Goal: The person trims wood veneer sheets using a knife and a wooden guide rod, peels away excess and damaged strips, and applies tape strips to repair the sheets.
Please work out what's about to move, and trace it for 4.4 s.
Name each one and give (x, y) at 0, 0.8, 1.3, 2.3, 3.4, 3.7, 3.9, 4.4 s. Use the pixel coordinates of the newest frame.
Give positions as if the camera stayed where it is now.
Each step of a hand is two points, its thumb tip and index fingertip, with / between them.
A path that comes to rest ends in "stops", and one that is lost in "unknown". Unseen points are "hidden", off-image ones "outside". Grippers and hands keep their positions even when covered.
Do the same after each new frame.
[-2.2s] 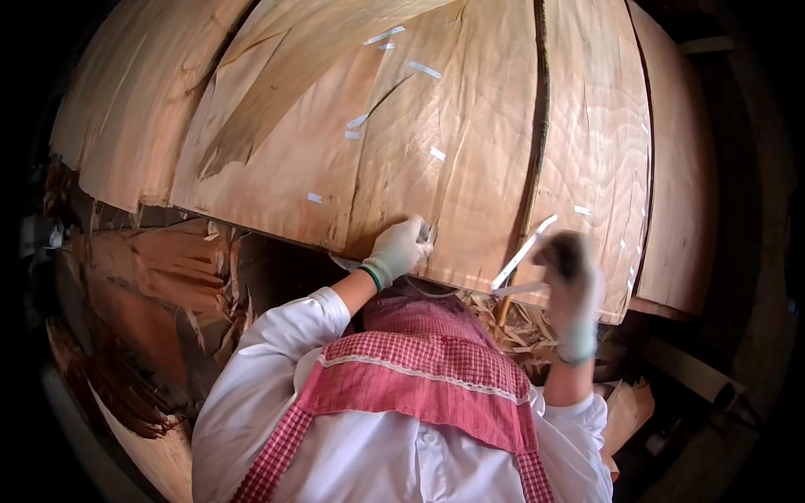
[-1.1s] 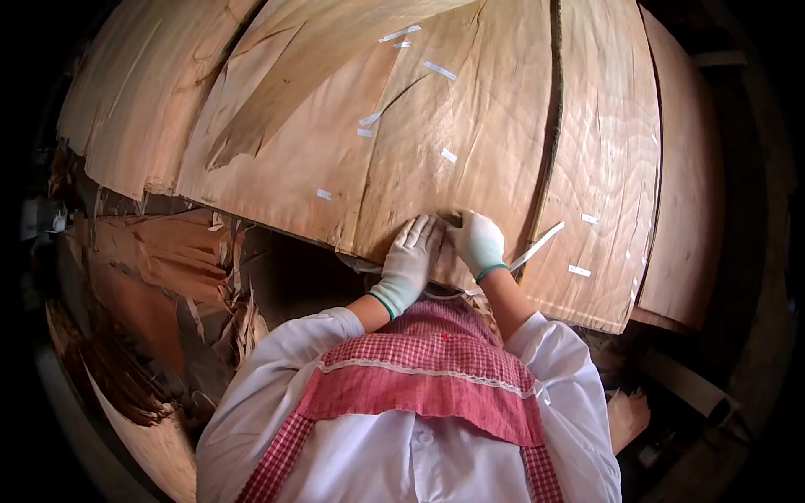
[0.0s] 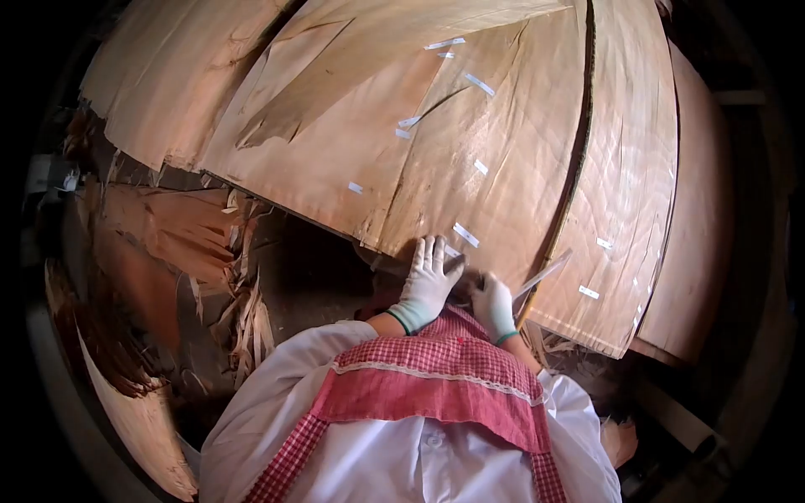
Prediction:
dark utility knife: (477, 282) hidden hidden hidden outside outside outside outside
ragged wood veneer piece: (350, 53) (350, 53) (350, 53) (385, 8) outside outside outside outside
left hand: (445, 275)/(460, 257) (268, 274)/(272, 259) (160, 273)/(160, 259) (187, 66)/(194, 63) outside outside outside outside
right hand: (473, 280)/(482, 276) (381, 305)/(395, 267) (212, 292)/(219, 288) outside outside outside outside outside

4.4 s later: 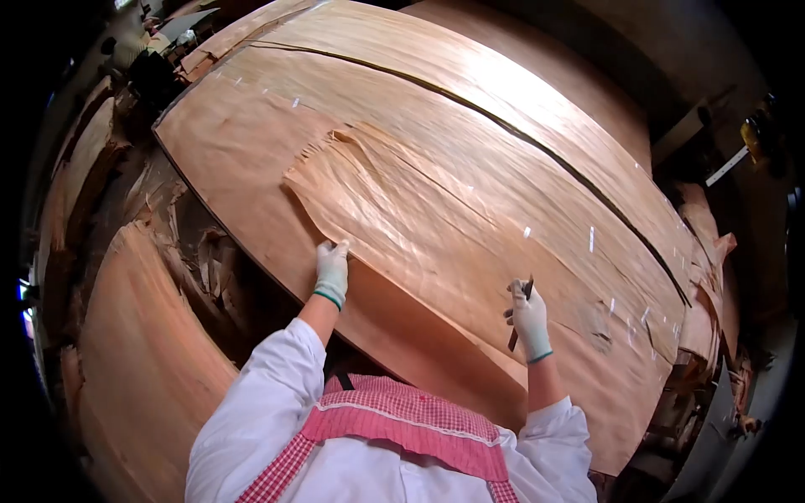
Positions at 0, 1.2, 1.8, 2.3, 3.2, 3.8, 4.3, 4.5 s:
dark utility knife: (521, 313) (402, 230) (382, 163) (510, 307) (519, 222) (478, 344) (408, 431) (418, 445)
ragged wood veneer piece: (428, 251) (412, 235) (394, 229) (421, 241) (433, 235) (412, 249) (353, 355) (367, 381)
left hand: (347, 238)/(340, 236) (382, 168)/(377, 151) (380, 173)/(370, 139) (386, 175)/(377, 151) (384, 197)/(390, 185) (354, 218)/(356, 215) (291, 360)/(299, 351) (328, 374)/(332, 364)
right hand: (514, 285)/(509, 290) (409, 237)/(414, 237) (396, 166)/(399, 166) (512, 305)/(517, 310) (520, 235)/(525, 228) (475, 347)/(485, 332) (404, 435)/(401, 427) (407, 478)/(402, 471)

